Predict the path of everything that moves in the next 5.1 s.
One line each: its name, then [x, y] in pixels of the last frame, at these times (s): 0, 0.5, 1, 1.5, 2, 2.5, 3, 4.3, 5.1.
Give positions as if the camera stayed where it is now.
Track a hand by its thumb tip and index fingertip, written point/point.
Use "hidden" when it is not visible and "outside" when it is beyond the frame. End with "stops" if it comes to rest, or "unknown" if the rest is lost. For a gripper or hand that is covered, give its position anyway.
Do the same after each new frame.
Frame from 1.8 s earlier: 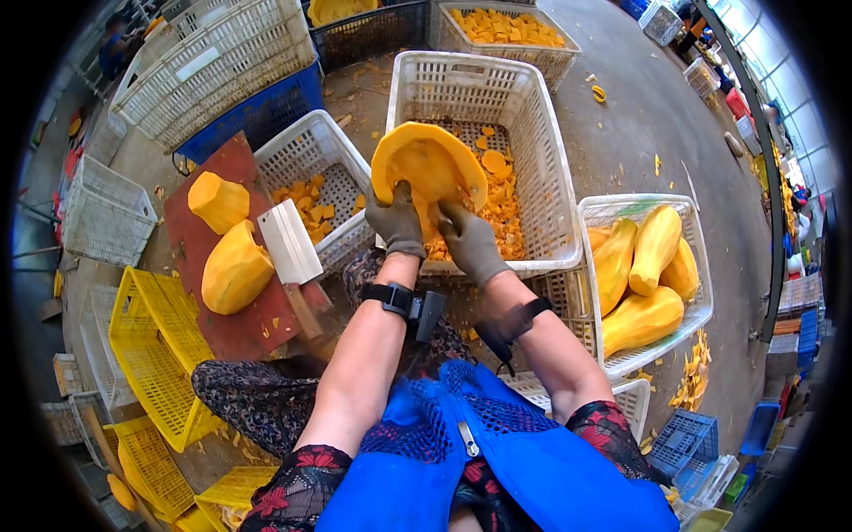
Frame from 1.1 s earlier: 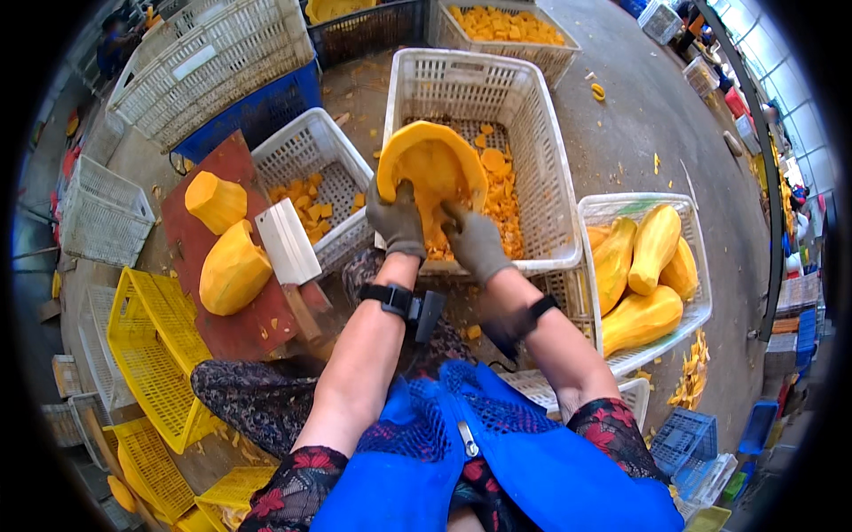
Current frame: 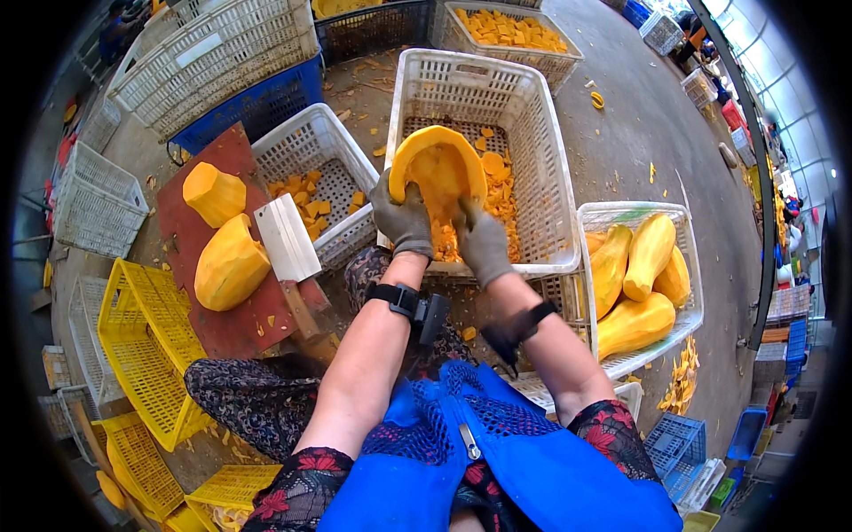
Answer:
hollowed peeled squash half: [438, 169] [400, 165] [417, 171] [413, 182] [405, 183] [401, 170] [414, 177] [409, 163] [404, 163]
metal spoon: [461, 210] [427, 191] [423, 202] [420, 212] [418, 221] [418, 196] [426, 213] [476, 207] [465, 205]
left hand: [410, 188]/[392, 174] [378, 189]/[358, 174] [394, 190]/[372, 164] [386, 199]/[369, 176] [378, 200]/[363, 181] [380, 196]/[363, 174] [389, 191]/[368, 170] [385, 172]/[360, 162] [381, 171]/[356, 162]
right hand: [456, 223]/[461, 205] [430, 203]/[432, 175] [420, 231]/[422, 224] [428, 239]/[428, 230] [416, 221]/[417, 213] [418, 204]/[421, 192] [426, 213]/[429, 199] [469, 219]/[468, 214] [449, 220]/[449, 215]

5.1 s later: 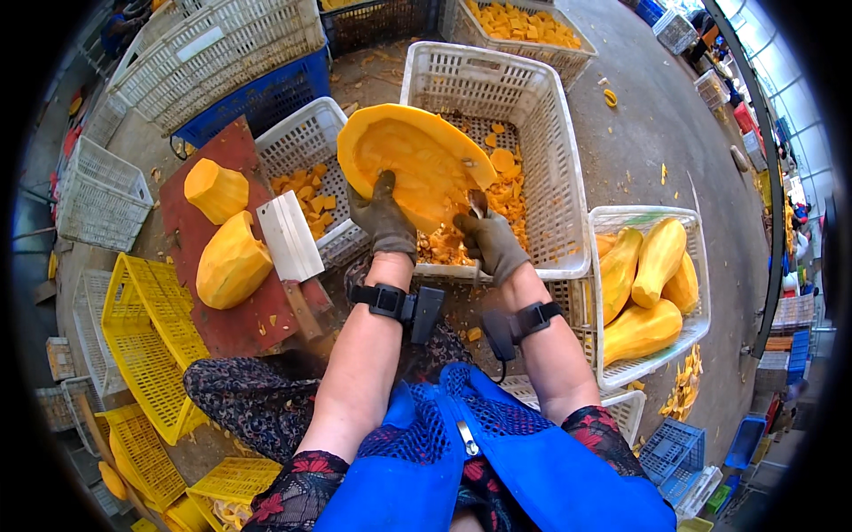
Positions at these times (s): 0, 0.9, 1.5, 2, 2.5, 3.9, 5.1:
hollowed peeled squash half: [414, 161] [418, 165] [411, 159] [415, 160] [388, 161] [259, 327] [259, 309]
metal spoon: [477, 206] [444, 214] [456, 233] [444, 195] [506, 200] [268, 315] [265, 339]
left hand: [390, 169]/[364, 159] [395, 181]/[368, 167] [387, 174]/[359, 160] [390, 175]/[364, 162] [364, 178]/[337, 171] [209, 331]/[196, 327] [243, 346]/[250, 334]
right hand: [459, 221]/[459, 216] [451, 213]/[456, 207] [464, 241]/[467, 234] [439, 202]/[442, 209] [516, 198]/[512, 192] [287, 320]/[273, 304] [281, 352]/[286, 344]

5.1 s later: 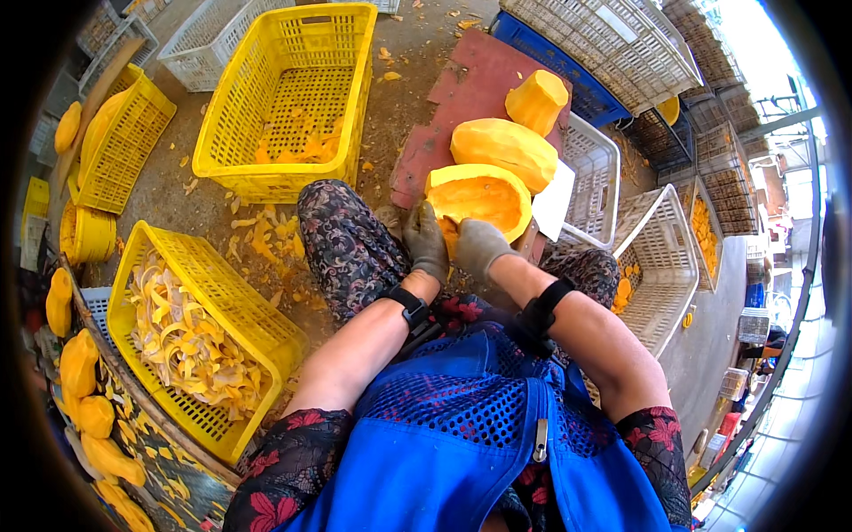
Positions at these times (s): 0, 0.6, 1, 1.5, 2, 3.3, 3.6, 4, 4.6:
hollowed peeled squash half: [479, 201] [483, 203] [481, 203] [479, 203] [464, 206] [500, 89] [495, 99] [488, 93] [488, 93]
metal spoon: [453, 222] [454, 218] [482, 239] [435, 236] hidden [560, 206] [562, 203] [554, 206] [521, 207]
left hand: [423, 203]/[434, 202] [394, 196]/[423, 187] [422, 210]/[418, 198] [419, 203]/[431, 202] [419, 208]/[416, 202] [497, 117]/[510, 93] [479, 114]/[473, 96] [488, 142]/[480, 134] [489, 156]/[483, 148]
right hand: [457, 246]/[462, 245] [457, 231]/[449, 234] [477, 249]/[470, 254] [432, 253]/[425, 257] [638, 280]/[639, 280] [561, 221]/[555, 216] [563, 216]/[555, 213] [555, 219]/[548, 213] [520, 217]/[510, 218]

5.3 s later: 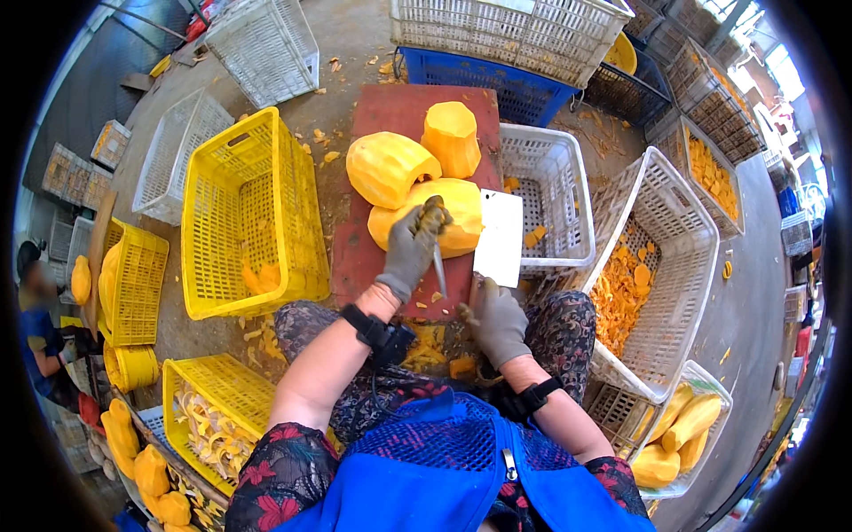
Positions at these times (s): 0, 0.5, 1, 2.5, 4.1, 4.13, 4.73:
tapered squash end chunk: [451, 137] [451, 137] [451, 137] [451, 137] [444, 151] stops
wooden-handled cleaver: [498, 243] [529, 171] [466, 40] [486, 128] stops
metal spoon: [437, 253] [451, 205] [450, 207] [448, 210] [447, 114] [449, 113] [578, 122]
left hand: [440, 217]/[445, 212] [449, 208]/[447, 202] [443, 216]/[441, 208] [449, 172]/[457, 158] [449, 162]/[443, 122] [449, 162]/[444, 123] [438, 163]/[434, 125]
right hand: [464, 304]/[486, 281] [524, 253]/[536, 220] [495, 126]/[504, 94] [447, 215]/[439, 204] [454, 128]/[462, 114] [454, 128]/[463, 115] [554, 125]/[553, 120]

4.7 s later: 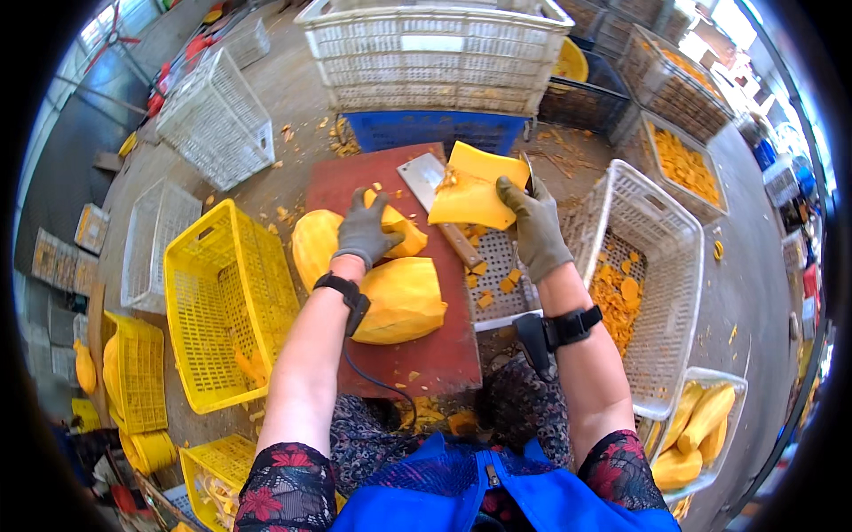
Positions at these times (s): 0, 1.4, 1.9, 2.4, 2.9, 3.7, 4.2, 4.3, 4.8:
thin squash slice: [478, 186] [617, 322] [613, 326] [617, 316] [622, 318] [467, 199] [357, 186] [365, 186] [357, 189]
metal spoon: [527, 173] [611, 350] [601, 358] [620, 349] [649, 355] [601, 336] [507, 339] [503, 336] [485, 328]
left hand: [395, 238]/[384, 198] [612, 331]/[605, 311] [609, 326]/[603, 316] [613, 317]/[606, 302] [616, 319]/[613, 306] [472, 226]/[459, 202] [344, 204]/[347, 185] [353, 206]/[355, 193] [383, 205]/[363, 202]
right hand: [501, 185]/[501, 175] [614, 364]/[614, 361] [608, 374]/[608, 368] [619, 370]/[619, 364] [639, 362]/[641, 351] [592, 345]/[592, 325] [499, 344]/[496, 327] [498, 342]/[494, 324] [489, 338]/[481, 320]

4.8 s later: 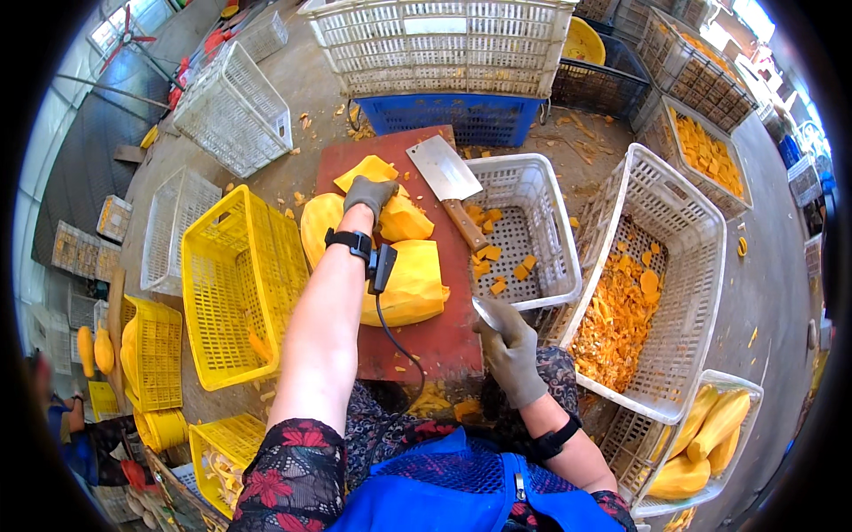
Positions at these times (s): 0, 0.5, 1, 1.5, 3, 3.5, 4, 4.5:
tapered squash end chunk: [403, 218] [444, 208] [635, 376] [631, 404] [632, 353] [631, 351] [626, 346] [631, 357]
metal spoon: [486, 314] [529, 289] [672, 314] [681, 337] [631, 372] [648, 348] [637, 339] [619, 358]
left hand: [392, 188]/[373, 186] [402, 210]/[390, 180] [589, 349]/[600, 303] [604, 367]/[616, 343] [617, 338]/[615, 315] [615, 340]/[612, 313] [607, 335]/[602, 306] [603, 343]/[614, 308]
right hand: [489, 325]/[482, 305] [523, 297]/[514, 290] [647, 345]/[655, 299] [661, 367]/[666, 333] [634, 386]/[636, 374] [644, 368]/[647, 365] [638, 362]/[639, 357] [629, 371]/[628, 365]

